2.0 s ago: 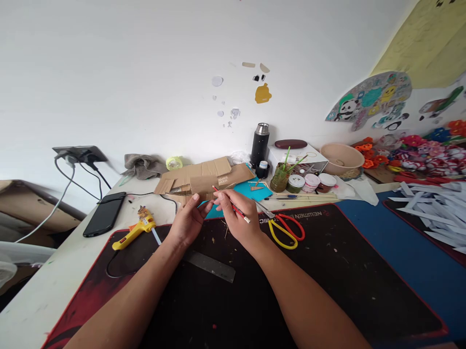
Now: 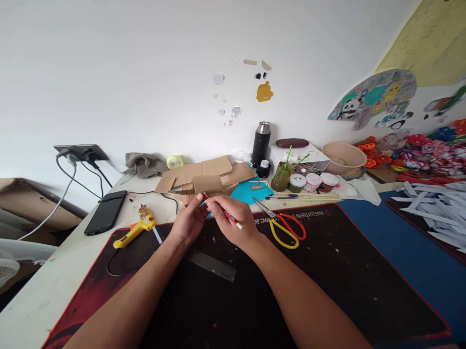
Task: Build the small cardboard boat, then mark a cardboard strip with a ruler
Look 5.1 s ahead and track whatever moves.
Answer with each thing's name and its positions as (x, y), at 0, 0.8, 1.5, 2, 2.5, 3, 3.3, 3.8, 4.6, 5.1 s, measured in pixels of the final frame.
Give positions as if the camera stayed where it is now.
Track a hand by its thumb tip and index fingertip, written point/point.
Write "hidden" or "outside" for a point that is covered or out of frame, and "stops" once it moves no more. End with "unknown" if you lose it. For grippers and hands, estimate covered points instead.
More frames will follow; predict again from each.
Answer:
red pencil: (223, 210) (227, 208) (226, 208) (226, 208) (231, 205) (231, 204) (241, 199) (235, 203) stops
left hand: (203, 194)/(201, 193) (203, 194)/(202, 191) (206, 195)/(204, 192) (205, 195)/(202, 191) (200, 193)/(200, 188) (201, 193)/(200, 185) stops
right hand: (210, 203)/(202, 208) (213, 199)/(206, 204) (213, 199)/(205, 204) (213, 199)/(205, 204) (219, 195)/(212, 200) (220, 194)/(212, 198) (231, 186)/(220, 188) (223, 190)/(214, 195) stops

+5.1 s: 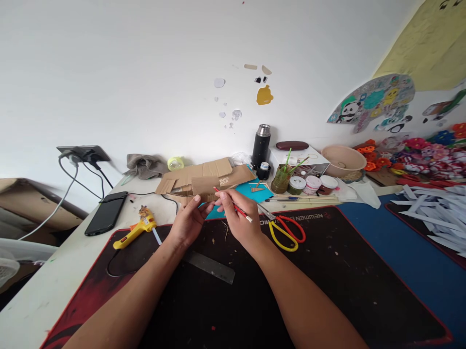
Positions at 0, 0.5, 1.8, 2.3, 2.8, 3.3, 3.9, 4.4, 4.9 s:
red pencil: (233, 205) (233, 205) (226, 209) (226, 209) (233, 204) (231, 205) (231, 204) (233, 204) (246, 192)
left hand: (201, 195)/(200, 185) (201, 195)/(201, 186) (206, 197)/(204, 196) (206, 197)/(204, 195) (200, 194)/(199, 188) (201, 194)/(200, 187) (201, 195)/(200, 186) (200, 194)/(200, 190) (197, 195)/(200, 190)
right hand: (222, 192)/(213, 197) (222, 192)/(213, 197) (212, 201)/(205, 205) (213, 201)/(205, 206) (221, 194)/(213, 198) (220, 194)/(213, 200) (220, 194)/(212, 199) (223, 192)/(214, 196) (237, 180)/(229, 189)

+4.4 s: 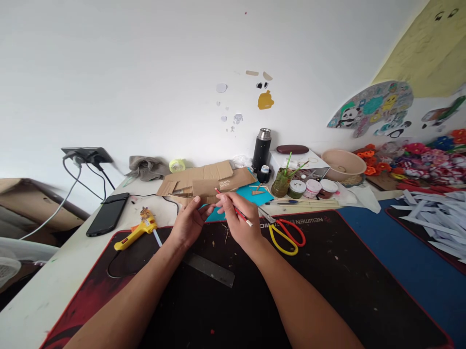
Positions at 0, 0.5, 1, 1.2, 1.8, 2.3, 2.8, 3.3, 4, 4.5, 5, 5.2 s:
creased cardboard strip: (206, 189) (206, 190) (216, 197) (217, 197) (231, 189) (216, 211) (206, 207) (201, 197) (212, 198) (208, 193) (212, 194) (212, 195)
small cardboard boat: (203, 195) (202, 195) (205, 198) (206, 199) (198, 190) (200, 179) stops
red pencil: (234, 207) (246, 196) (241, 197) (243, 197) (257, 189) (239, 197) (241, 199) (241, 201) (247, 198) (247, 196) (251, 194) (252, 194)
left hand: (202, 196)/(202, 192) (198, 197)/(201, 193) (210, 210)/(212, 191) (213, 215)/(214, 195) (198, 191)/(193, 187) (201, 191)/(205, 201) (199, 202)/(193, 197) (194, 194)/(187, 194) (202, 201)/(198, 196) (199, 199)/(194, 195) (199, 200)/(200, 199) (197, 198)/(197, 202)
right hand: (224, 195)/(215, 199) (238, 183)/(230, 192) (224, 190)/(227, 193) (225, 190)/(232, 194) (244, 180)/(248, 184) (222, 198)/(227, 198) (224, 193)/(226, 200) (222, 196)/(229, 202) (226, 195)/(240, 201) (231, 189)/(236, 198) (234, 186)/(237, 192) (234, 186)/(238, 192)

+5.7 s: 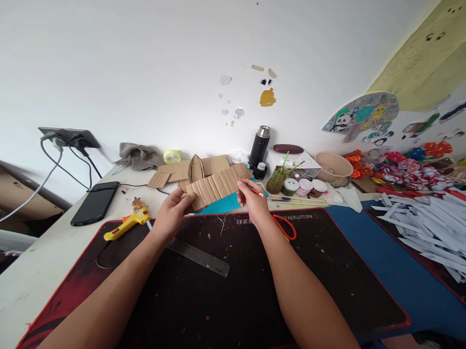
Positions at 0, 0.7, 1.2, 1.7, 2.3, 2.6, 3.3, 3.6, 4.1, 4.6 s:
creased cardboard strip: (213, 188) (214, 193) (211, 202) (205, 212) (183, 204) (182, 214) (204, 231) (209, 235) (206, 231) (207, 228)
red pencil: (252, 188) (248, 188) (246, 190) (234, 198) (220, 261) (225, 265) (280, 271) (285, 258) (231, 251) (227, 238)
clear plastic ruler: (197, 257) (197, 257) (197, 257) (197, 257) (191, 253) (194, 256) (245, 257) (256, 229) (207, 244) (199, 247)
left hand: (198, 193)/(193, 194) (200, 195)/(198, 202) (199, 198)/(198, 203) (202, 206)/(197, 209) (185, 201)/(178, 209) (184, 210)/(178, 218) (198, 231)/(192, 216) (201, 239)/(203, 232) (200, 238)/(200, 224) (197, 232)/(198, 229)
right hand: (236, 180)/(237, 185) (235, 181)/(235, 185) (232, 186)/(233, 190) (224, 192)/(223, 193) (203, 273)/(210, 267) (221, 266)/(217, 273) (272, 270)/(276, 279) (264, 251)/(278, 261) (209, 259)/(226, 259) (209, 242)/(216, 246)

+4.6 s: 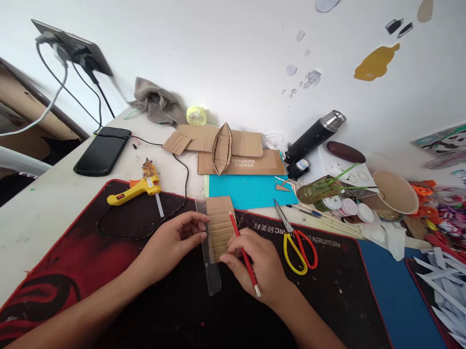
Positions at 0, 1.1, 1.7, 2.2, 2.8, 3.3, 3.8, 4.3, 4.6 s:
red pencil: (245, 254) (236, 245) (235, 247) (234, 248) stops
clear plastic ruler: (208, 247) (206, 257) (204, 254) (206, 254) (206, 251) stops
left hand: (210, 232)/(211, 223) (203, 248)/(212, 227) stops
right hand: (222, 252)/(229, 258) (223, 243)/(220, 247) (222, 243)/(218, 246) (223, 242)/(217, 245) (226, 246)/(215, 246) (226, 249)/(215, 246) (227, 248)/(215, 246) (230, 246)/(215, 245) (226, 250)/(215, 248)

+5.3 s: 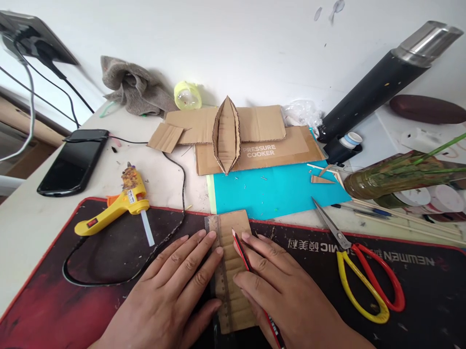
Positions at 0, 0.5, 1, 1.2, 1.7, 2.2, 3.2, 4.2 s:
red pencil: (261, 291) (260, 291) (259, 290) (258, 290) (259, 290) (259, 293) (259, 293) (267, 311)
clear plastic ruler: (220, 290) (220, 290) (220, 290) (220, 289) (220, 289) (220, 291) (221, 292) (240, 307)
left hand: (213, 287)/(224, 250) (212, 287)/(225, 250) (214, 289)/(224, 250) (215, 289)/(224, 250) (212, 286)/(223, 250) (212, 288)/(225, 251) (212, 287)/(225, 250) (235, 294)/(240, 249)
right hand: (248, 291)/(233, 282) (248, 289)/(233, 282) (245, 291)/(232, 280) (240, 292)/(231, 279) (241, 291)/(231, 278) (252, 289)/(232, 281) (258, 287)/(232, 279) (254, 299)/(237, 287)

